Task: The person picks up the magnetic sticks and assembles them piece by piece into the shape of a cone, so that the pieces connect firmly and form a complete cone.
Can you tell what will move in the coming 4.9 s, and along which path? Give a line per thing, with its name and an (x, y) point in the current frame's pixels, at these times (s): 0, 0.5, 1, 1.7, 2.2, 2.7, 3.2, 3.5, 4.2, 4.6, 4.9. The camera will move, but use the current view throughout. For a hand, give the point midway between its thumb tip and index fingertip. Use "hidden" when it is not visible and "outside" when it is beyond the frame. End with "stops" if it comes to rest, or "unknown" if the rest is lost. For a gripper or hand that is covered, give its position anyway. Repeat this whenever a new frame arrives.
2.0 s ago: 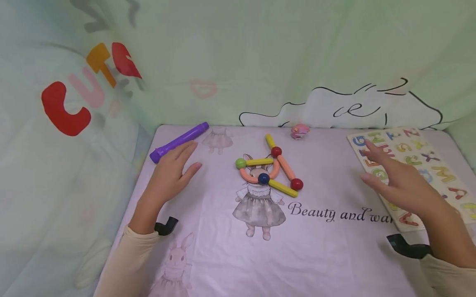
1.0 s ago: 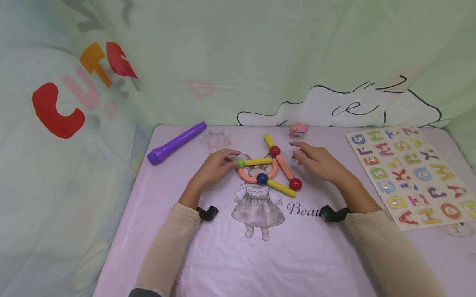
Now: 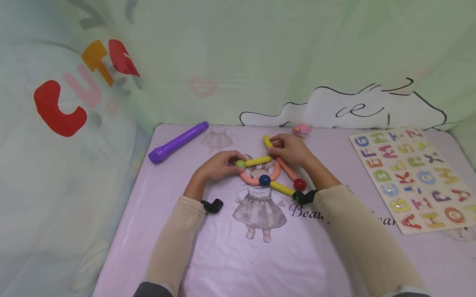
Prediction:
green magnetic ball: (240, 165) (236, 162) (234, 163) (231, 164) (231, 162) (230, 161) (229, 160) (227, 158) (246, 186) (252, 196) (253, 199)
curved yellow magnetic stick: (267, 142) (266, 143) (267, 138) (272, 135) (275, 139) (279, 145) (281, 151) (283, 155) (287, 170) (285, 182) (279, 192)
straight yellow magnetic stick: (258, 161) (255, 165) (254, 166) stops
left hand: (256, 165) (254, 165) (252, 166) (250, 169) (249, 167) (250, 166) (249, 164) (247, 162) (265, 192) (268, 201) (267, 201)
right hand: (280, 145) (279, 146) (281, 143) (285, 141) (289, 147) (293, 152) (297, 154) (299, 157) (299, 167) (292, 180) (290, 189)

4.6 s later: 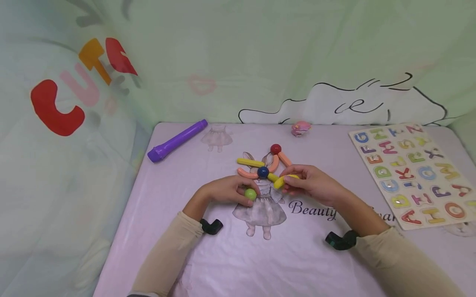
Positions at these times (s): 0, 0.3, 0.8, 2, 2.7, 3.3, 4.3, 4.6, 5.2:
green magnetic ball: (251, 194) (252, 196) (254, 197) (252, 198) (252, 198) (251, 200) (251, 218) stops
curved yellow magnetic stick: (284, 179) (278, 189) (272, 198) (273, 199) (270, 201) (268, 199) (261, 203) (260, 201) (255, 195)
right hand: (292, 178) (289, 186) (281, 196) (280, 200) (277, 201) (280, 203) (278, 200) (276, 197) (289, 186)

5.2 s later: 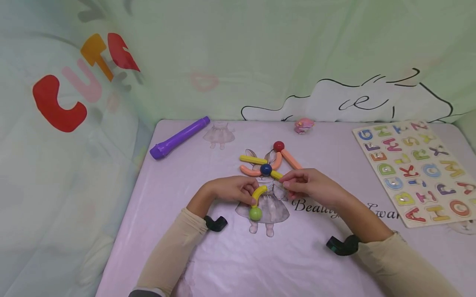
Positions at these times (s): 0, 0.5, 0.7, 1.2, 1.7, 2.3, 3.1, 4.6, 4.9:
red magnetic ball: (306, 176) (305, 176) (305, 176) (305, 177) (306, 178) (305, 178) (306, 175) (303, 185) (303, 185)
red magnetic ball: (279, 146) (279, 146) (279, 146) (279, 146) (279, 146) (279, 146) (289, 138) (273, 158) (273, 158)
right hand: (292, 184) (313, 167) (314, 166) (311, 167) (309, 171) (308, 171) (311, 166) (314, 169) (309, 183)

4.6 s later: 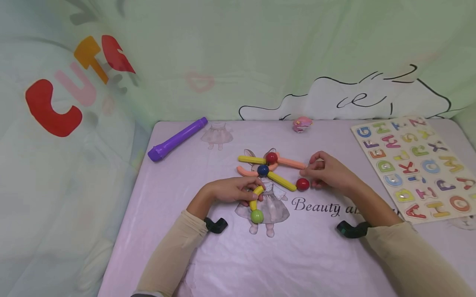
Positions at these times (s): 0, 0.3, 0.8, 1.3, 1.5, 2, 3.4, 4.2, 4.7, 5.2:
red magnetic ball: (303, 184) (302, 184) (294, 189) (287, 187) (289, 185) (289, 183) (290, 182) (279, 179) stops
red magnetic ball: (271, 158) (271, 158) (271, 158) (269, 154) (267, 152) (261, 150) stops
straight pink magnetic stick: (292, 163) (291, 163) (291, 163) (288, 162) (285, 160) (284, 158) (284, 158) (280, 156) (278, 155) (283, 159)
straight yellow magnetic stick: (282, 181) (282, 181) (282, 181) (275, 173) (275, 171) (276, 169) (277, 168) (279, 169) stops
right hand: (313, 168) (309, 182) (300, 190) (294, 187) (294, 186) (293, 184) (294, 184) (284, 158) (283, 147) (282, 147)

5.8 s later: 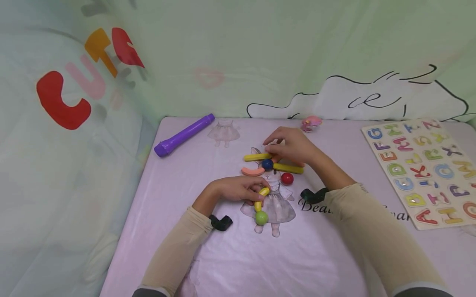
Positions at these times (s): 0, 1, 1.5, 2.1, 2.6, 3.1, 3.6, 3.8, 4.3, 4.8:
green magnetic ball: (261, 218) (256, 224) (256, 223) (256, 224) (257, 223) (262, 218) (255, 205) (251, 202) stops
curved yellow magnetic stick: (260, 196) (258, 202) (258, 202) (257, 202) (258, 202) (256, 199) (245, 190) (241, 188) stops
curved pink magnetic stick: (253, 172) (251, 171) (243, 170) (243, 170) (243, 170) (254, 155) (268, 166) (273, 176) (267, 191) (264, 194)
left hand: (277, 196) (274, 203) (274, 202) (274, 202) (274, 202) (271, 196) (259, 185) (255, 183) stops
right hand: (276, 148) (269, 172) (271, 171) (265, 170) (262, 171) (273, 160) (284, 165) (284, 169) (273, 180) (269, 184)

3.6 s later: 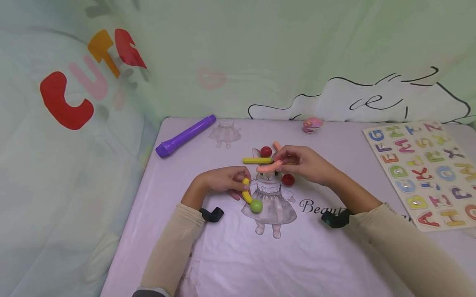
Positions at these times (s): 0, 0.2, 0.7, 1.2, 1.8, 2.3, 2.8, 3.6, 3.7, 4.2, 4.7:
curved pink magnetic stick: (269, 167) (275, 177) (269, 192) (265, 195) (265, 193) (266, 195) (268, 201) stops
red magnetic ball: (288, 180) (288, 180) (288, 180) (288, 180) (288, 180) (288, 180) (288, 180) (294, 179) stops
right hand: (286, 166) (285, 171) (275, 181) (270, 185) (270, 183) (276, 185) (282, 193) (285, 194) (287, 193) (303, 179) (300, 182)

